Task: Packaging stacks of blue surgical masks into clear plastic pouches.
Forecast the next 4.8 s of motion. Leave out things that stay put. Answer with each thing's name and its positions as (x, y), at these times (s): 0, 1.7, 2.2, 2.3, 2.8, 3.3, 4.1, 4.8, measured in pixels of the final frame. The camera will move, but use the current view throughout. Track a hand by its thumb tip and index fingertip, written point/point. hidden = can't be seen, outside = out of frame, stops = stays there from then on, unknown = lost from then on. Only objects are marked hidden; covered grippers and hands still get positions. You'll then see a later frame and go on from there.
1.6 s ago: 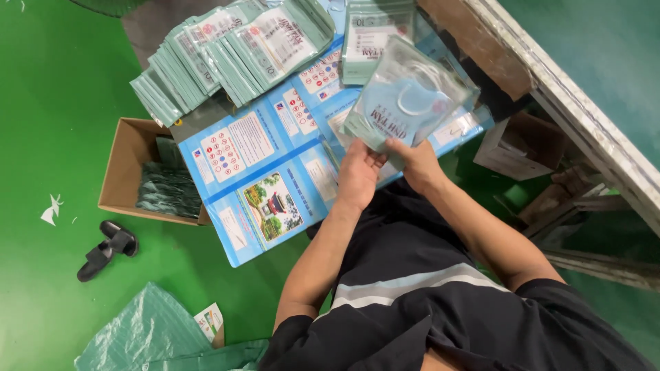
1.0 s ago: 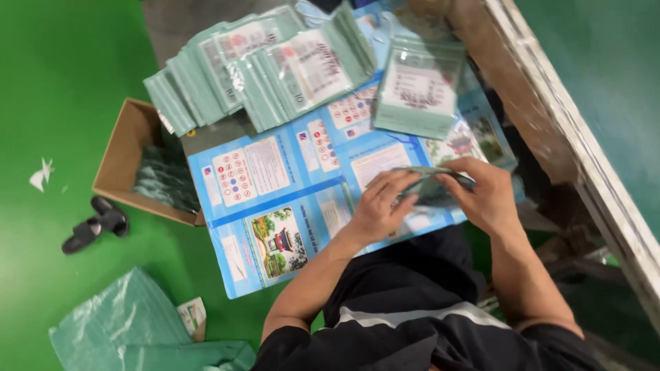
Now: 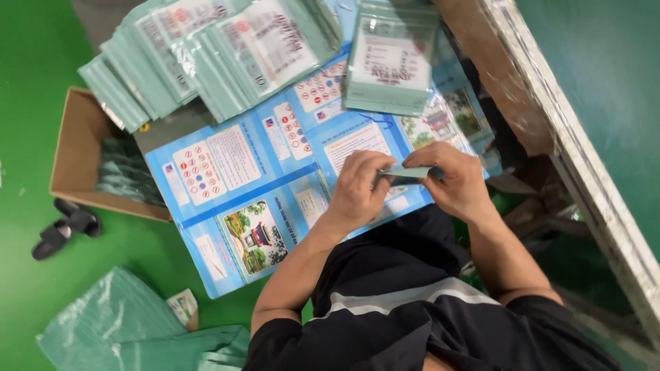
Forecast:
stack of blue masks: hidden hidden hidden hidden (412, 96) (369, 128) (367, 137) (348, 117)
left hand: (390, 176)/(391, 166) (369, 259)/(366, 250) unknown

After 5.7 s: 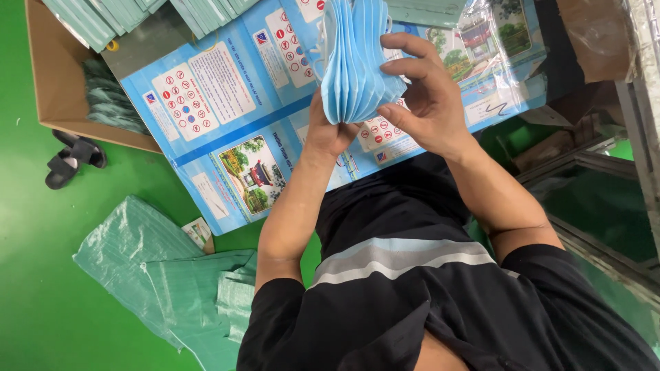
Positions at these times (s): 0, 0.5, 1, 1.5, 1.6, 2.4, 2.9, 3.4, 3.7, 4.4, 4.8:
stack of blue masks: (358, 60) (357, 57) (326, 56) (405, 42) (399, 53) (398, 68) (431, 34) hidden hidden hidden hidden
clear green-edged plastic pouch: (425, 10) (425, 10) (391, 3) (370, 3) (379, 5) (456, 7) (432, 30) (424, 120) (414, 116) (406, 115) (411, 113)
left hand: (334, 82)/(353, 65) (332, 76)/(354, 66) (306, 74)/(295, 49) (376, 43)/(383, 38) (377, 56)/(380, 48) (376, 83)/(372, 61) (356, 69)/(365, 53) (414, 126)/(407, 93) (395, 117)/(391, 102) (395, 110)/(390, 103) (391, 112)/(387, 106)
right hand: (380, 113)/(385, 72) (379, 97)/(394, 64) (428, 14)/(430, 5) (413, 37)/(419, 19) (436, 21)/(440, 6) (440, 26)/outside (393, 90)/(393, 69) (425, 97)/(433, 85) (417, 102)/(421, 91) (413, 103)/(418, 99) (427, 106)/(421, 97)

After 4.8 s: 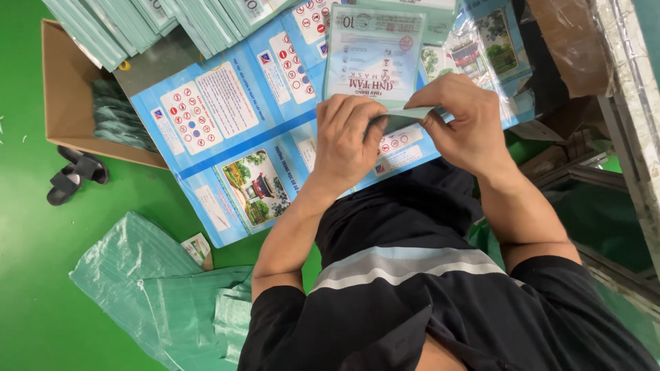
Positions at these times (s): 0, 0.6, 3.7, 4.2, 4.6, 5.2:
stack of blue masks: hidden hidden hidden (401, 82) (373, 102) (367, 97)
left hand: (386, 120)/(382, 113) (389, 118)/(385, 114) (472, 60)/(465, 6) (376, 97)/(364, 74) (371, 129)/(353, 83) (372, 119)/(346, 82)
right hand: (420, 114)/(414, 104) (430, 97)/(435, 93) unknown

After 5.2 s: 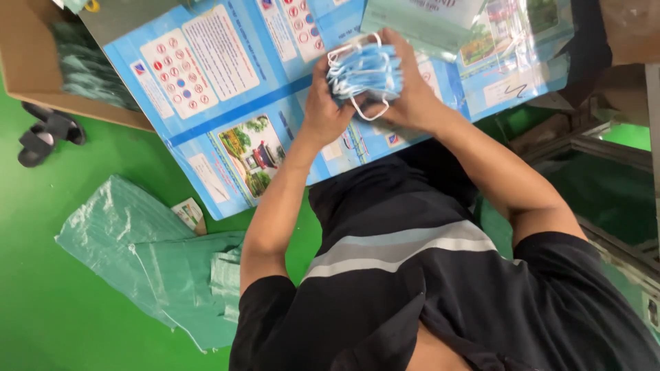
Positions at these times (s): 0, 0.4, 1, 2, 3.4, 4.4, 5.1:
clear green-edged plastic pouch: (423, 21) (409, 15) (405, 8) (352, 14) (411, 39) (386, 103) (408, 104)
stack of blue masks: (364, 72) (337, 49) (311, 45) (361, 81) (409, 40) hidden hidden
left hand: (369, 97)/(342, 54) (337, 69)/(310, 40) (296, 63)/(301, 44) (344, 71)/(342, 65) (355, 64)/(359, 42) (376, 105)/(380, 90) (375, 99)/(385, 89)
right hand: (366, 112)/(387, 36) (398, 93)/(410, 29) (418, 30)/(419, 28) (395, 18)/(404, 17) (372, 107)/(371, 96) (416, 100)/(415, 88) (424, 94)/(418, 88)

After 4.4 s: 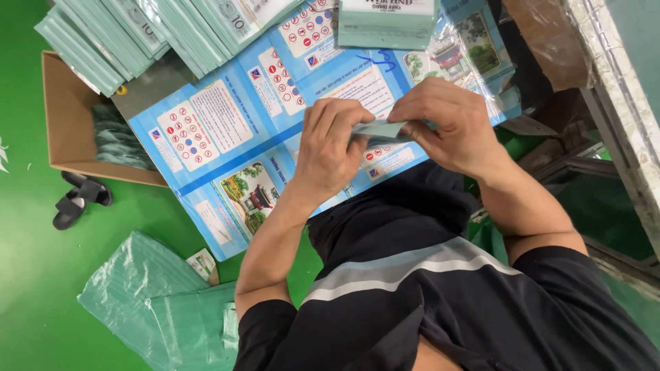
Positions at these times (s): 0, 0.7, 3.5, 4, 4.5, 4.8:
clear green-edged plastic pouch: (382, 131) (402, 130) hidden hidden hidden hidden
left hand: (365, 133)/(366, 120) (363, 128)/(369, 119) (529, 181)/(523, 188) (503, 205)/(495, 200) (505, 157)/(503, 135) (393, 89)/(385, 61)

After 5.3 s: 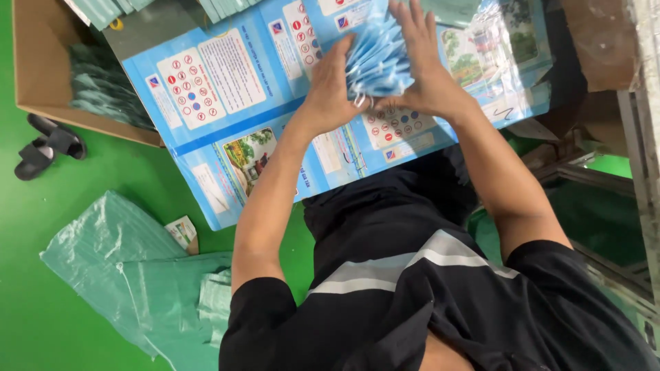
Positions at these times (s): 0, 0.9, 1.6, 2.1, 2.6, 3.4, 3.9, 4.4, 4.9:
stack of blue masks: (378, 57) (387, 75) (405, 72) (402, 83) (342, 39) (406, 51) (410, 90) (430, 36) (397, 34)
clear green-edged plastic pouch: (449, 10) (449, 10) (449, 10) (449, 10) (410, 1) (432, 7) (454, 13) (465, 12) (402, 21)
left hand: (373, 99)/(356, 39) (374, 103)/(361, 51) (375, 86)/(378, 63) (383, 103)/(369, 49) (327, 49)/(303, 4) (390, 36)/(380, 37) (385, 67)/(382, 41) (381, 61)/(390, 65) (358, 61)/(352, 63)
right hand: (378, 109)/(407, 7) (395, 87)/(410, 40) (414, 90)/(397, 57) (399, 81)/(424, 16) (443, 10)/(445, 5) unknown

